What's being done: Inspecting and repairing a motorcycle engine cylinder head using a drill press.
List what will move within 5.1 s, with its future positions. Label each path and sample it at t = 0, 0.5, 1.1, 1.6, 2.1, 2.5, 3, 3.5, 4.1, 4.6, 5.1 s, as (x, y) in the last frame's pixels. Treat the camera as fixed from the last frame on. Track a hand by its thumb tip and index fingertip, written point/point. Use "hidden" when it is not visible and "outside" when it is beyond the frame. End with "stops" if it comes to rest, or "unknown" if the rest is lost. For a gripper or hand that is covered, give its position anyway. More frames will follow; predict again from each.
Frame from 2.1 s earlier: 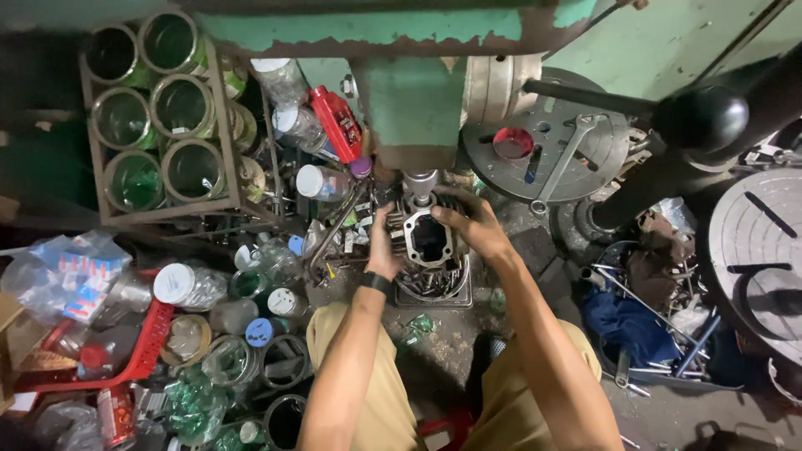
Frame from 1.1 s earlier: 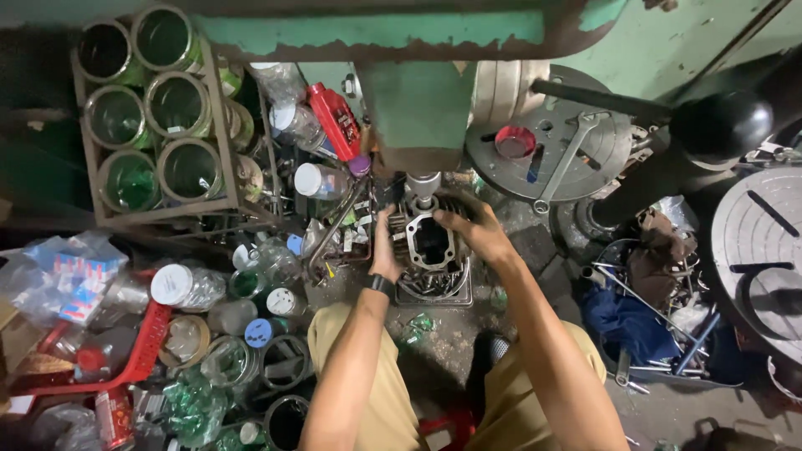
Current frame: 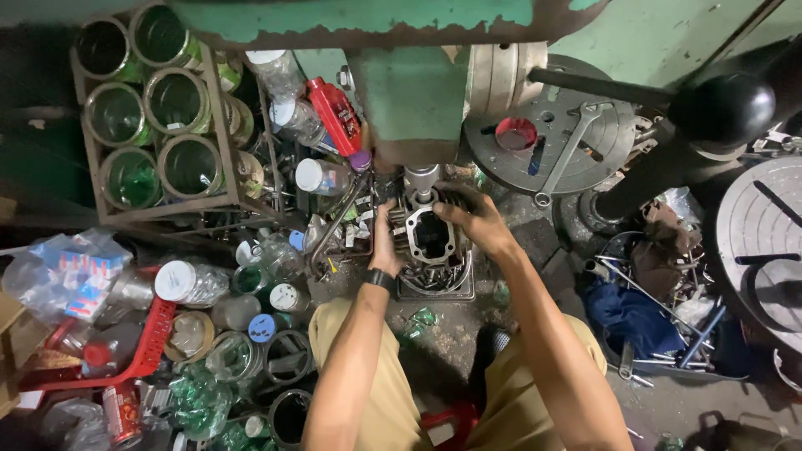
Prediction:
finned metal motorcycle cylinder head: (430, 229) (429, 232) (431, 232) (430, 231) (429, 234) (437, 237) (414, 225) (416, 227) (424, 227) (451, 227) (445, 229)
left hand: (388, 203)/(410, 208) (390, 204)/(411, 209) (387, 204)/(414, 207) (389, 202)/(414, 205) (390, 203)/(410, 206) (379, 228)/(378, 220) (532, 158)/(526, 144) (517, 155)/(511, 151) (540, 157)/(534, 142) (418, 231)/(469, 224) (401, 197)/(421, 198)
right hand: (436, 210)/(438, 187) (437, 211)/(438, 189) (438, 210)/(439, 187) (437, 209)/(441, 188) (438, 213)/(439, 187) (443, 233)/(445, 191) (442, 228)/(444, 213) (443, 226)/(445, 211) (447, 230)/(446, 216) (461, 218)/(451, 189) (454, 222)/(458, 189)

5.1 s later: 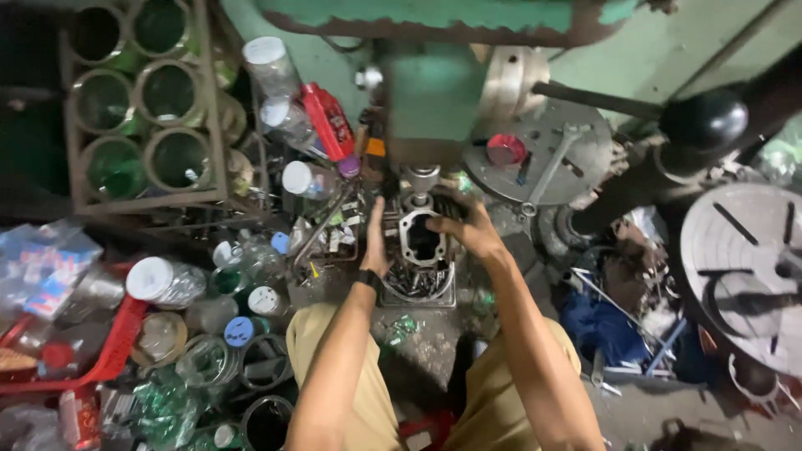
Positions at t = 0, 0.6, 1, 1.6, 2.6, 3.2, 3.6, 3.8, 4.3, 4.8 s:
finned metal motorcycle cylinder head: (422, 233) (393, 196) (389, 226) (397, 241) stops
left hand: (379, 200)/(400, 202) (437, 213)/(454, 213) (361, 218)/(385, 216) (360, 213)/(383, 214) (359, 211)/(379, 216) (359, 211)/(382, 215) (358, 210)/(378, 214) (359, 208)/(378, 211) (357, 211)/(376, 215) (361, 210)/(382, 212)
right hand: (432, 226)/(436, 193) (387, 213)/(388, 184) (410, 222)/(408, 189) (406, 230)/(409, 197) stops

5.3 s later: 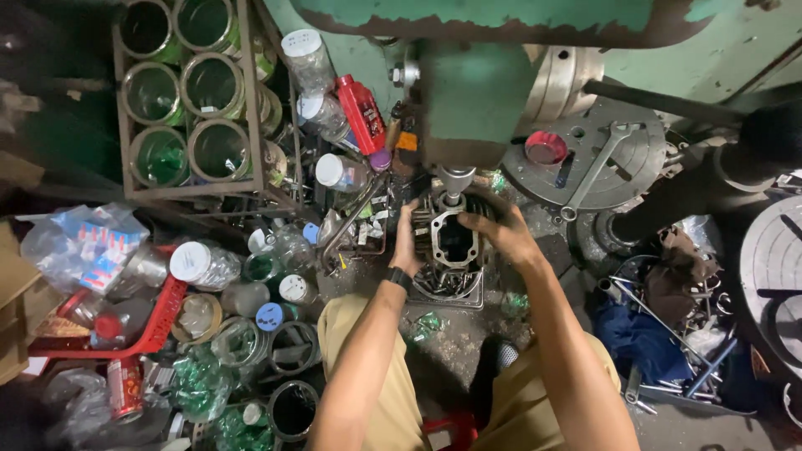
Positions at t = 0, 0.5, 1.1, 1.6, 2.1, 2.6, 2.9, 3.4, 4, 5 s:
finned metal motorcycle cylinder head: (454, 233) (454, 234) (452, 235) (452, 235) (451, 234) (450, 236) (450, 234) (460, 238) (465, 249) (443, 219)
left hand: (412, 201)/(437, 205) (408, 201)/(436, 204) (411, 203)/(432, 208) (410, 204)/(431, 208) (409, 203)/(434, 210) (410, 204)/(433, 209) (411, 203)/(429, 208) (398, 218)/(397, 209) (529, 160)/(539, 148) (539, 163)/(536, 151)

